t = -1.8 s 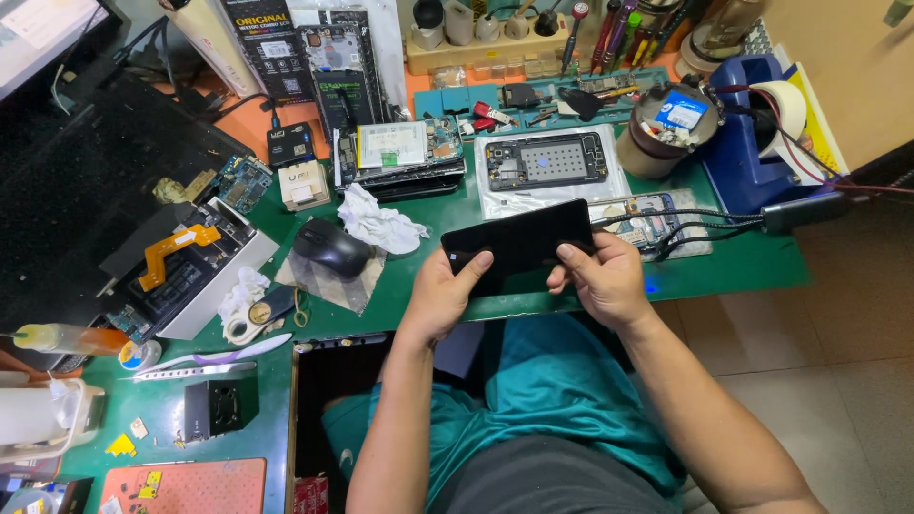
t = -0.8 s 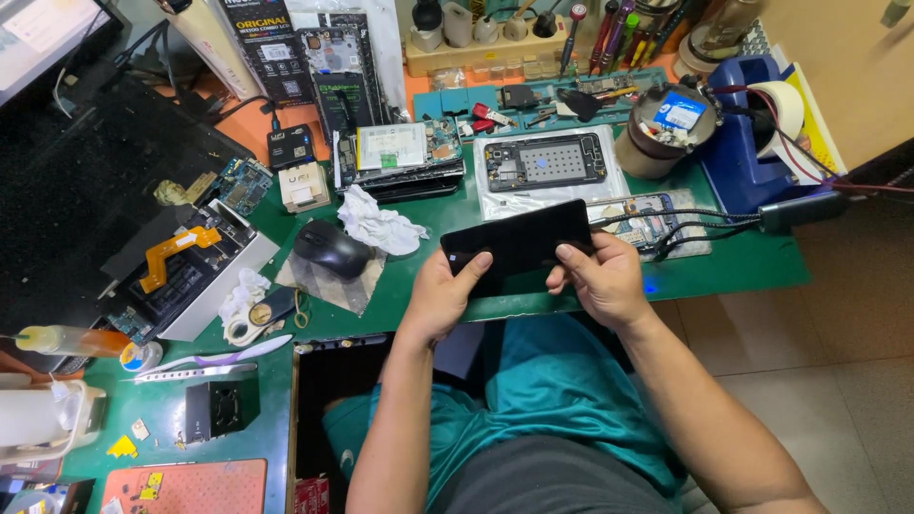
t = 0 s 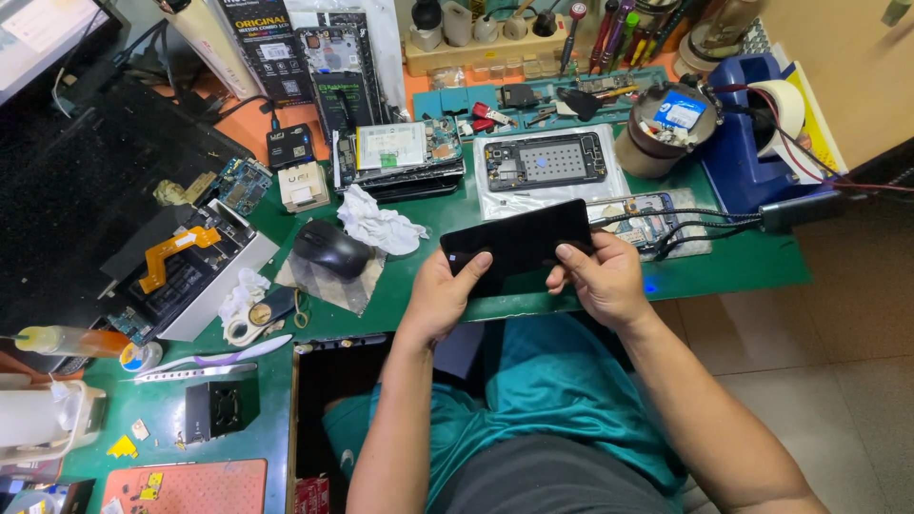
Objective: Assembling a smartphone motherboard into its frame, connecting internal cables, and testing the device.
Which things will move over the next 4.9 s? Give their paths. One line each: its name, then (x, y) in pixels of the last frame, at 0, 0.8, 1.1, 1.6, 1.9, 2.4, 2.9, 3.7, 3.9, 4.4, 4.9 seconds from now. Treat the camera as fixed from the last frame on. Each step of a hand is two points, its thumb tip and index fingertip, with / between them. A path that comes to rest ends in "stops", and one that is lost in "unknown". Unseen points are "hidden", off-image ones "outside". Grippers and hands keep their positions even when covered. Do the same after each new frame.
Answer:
black smartphone with exposed back: (517, 240) (516, 239) (516, 239) (541, 274) (540, 275) (544, 278) (545, 277) (530, 264) (521, 254) stops
left hand: (487, 248)/(485, 247) (486, 246)/(482, 243) (488, 250)/(482, 247) (510, 292)/(497, 272) (513, 294)/(493, 266) (513, 293)/(499, 279) (514, 295)/(499, 278) (504, 277)/(496, 266) (494, 266)/(486, 258) (493, 261)/(482, 264) (495, 262)/(481, 268)
right hand: (562, 251)/(561, 242) (562, 249)/(563, 247) (561, 249)/(562, 248) (573, 274)/(575, 251) (574, 285)/(577, 256) (584, 285)/(580, 258) (587, 283)/(578, 257) (558, 270)/(561, 250) (555, 267)/(556, 247) (557, 268)/(558, 258) (558, 267)/(556, 258)

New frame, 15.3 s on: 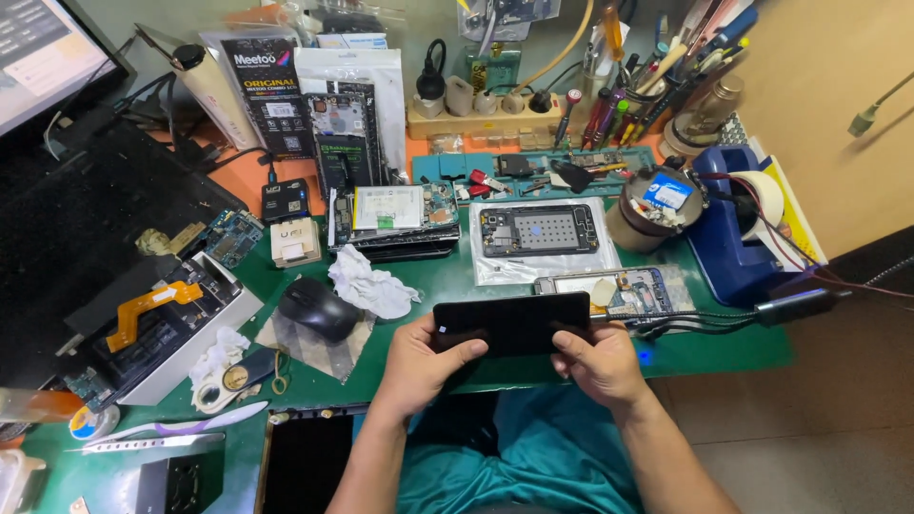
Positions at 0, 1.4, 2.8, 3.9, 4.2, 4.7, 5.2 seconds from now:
left hand: (479, 348)/(470, 323) (465, 334)/(455, 294) (476, 333)/(472, 293) stops

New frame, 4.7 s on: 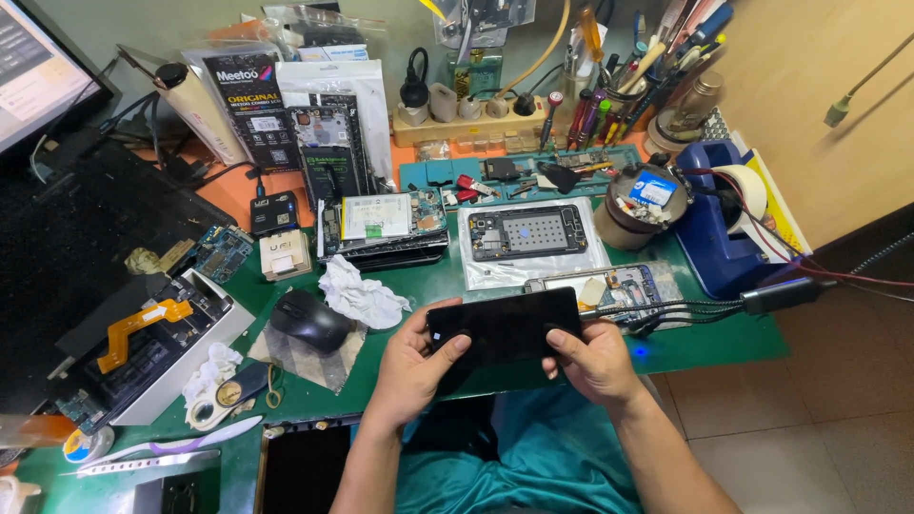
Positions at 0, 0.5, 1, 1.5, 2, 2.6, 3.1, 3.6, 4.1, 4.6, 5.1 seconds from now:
black smartphone with exposed back: (504, 327) (504, 326) (504, 326) (510, 331) (509, 358) (519, 364) (520, 345) (505, 352) (514, 369) (487, 354) (490, 404)
black braided charging cable with inline meter: (711, 311) (711, 311) (711, 311) (711, 311) (711, 311) (711, 311) (711, 311) (717, 342) (735, 367) (845, 360) (912, 264)
left hand: (467, 339)/(461, 302) (466, 340)/(460, 303) (466, 340)/(460, 303) (477, 368)/(462, 317) (480, 375)/(463, 355) (487, 375)/(476, 360) (486, 365)/(473, 345) (474, 367)/(466, 350) (475, 376)/(476, 363) (449, 361)/(443, 345) (443, 399)/(443, 391)
right hand: (550, 337)/(542, 322) (550, 337)/(541, 322) (550, 336)/(542, 322) (551, 348)/(556, 337) (564, 363)/(557, 344) (566, 370)/(558, 342) (544, 355)/(542, 339) (576, 345)/(570, 323) (608, 366)/(603, 357) (782, 349)/(760, 346) (858, 387)/(908, 400)

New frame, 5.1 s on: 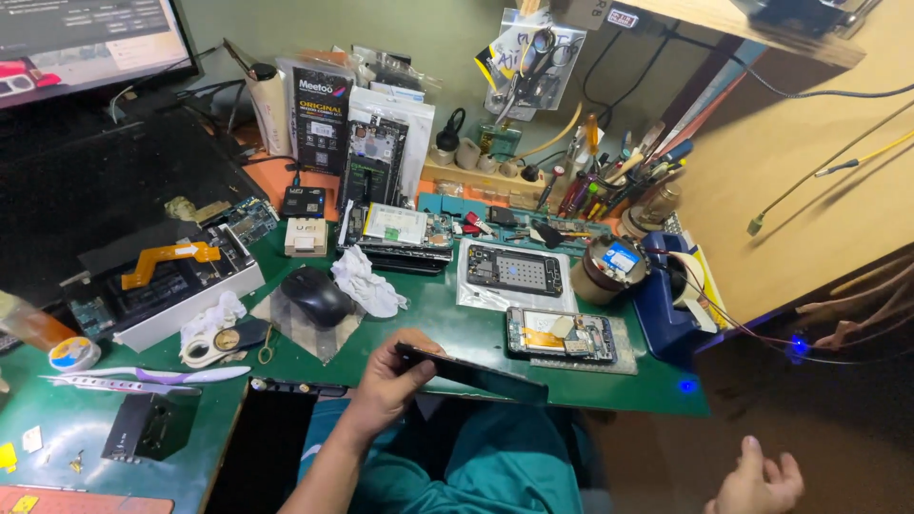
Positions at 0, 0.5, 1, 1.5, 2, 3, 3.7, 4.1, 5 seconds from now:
black smartphone with exposed back: (471, 373) (422, 509) outside outside outside outside (445, 507) (437, 509) outside
left hand: (433, 362)/(435, 355) (372, 394)/(399, 448) (363, 417)/(398, 473) (375, 423)/(403, 482) (358, 428)/(391, 483) (374, 436)/(396, 491) (428, 490)/(432, 473) (435, 494)/(440, 480) (479, 486)/(482, 477)
right hand: (753, 441)/(789, 458) (515, 468)/(504, 455) outside outside outside/(416, 505) outside/(417, 509) outside/(442, 485) outside/(443, 471) (488, 505)/(465, 465)

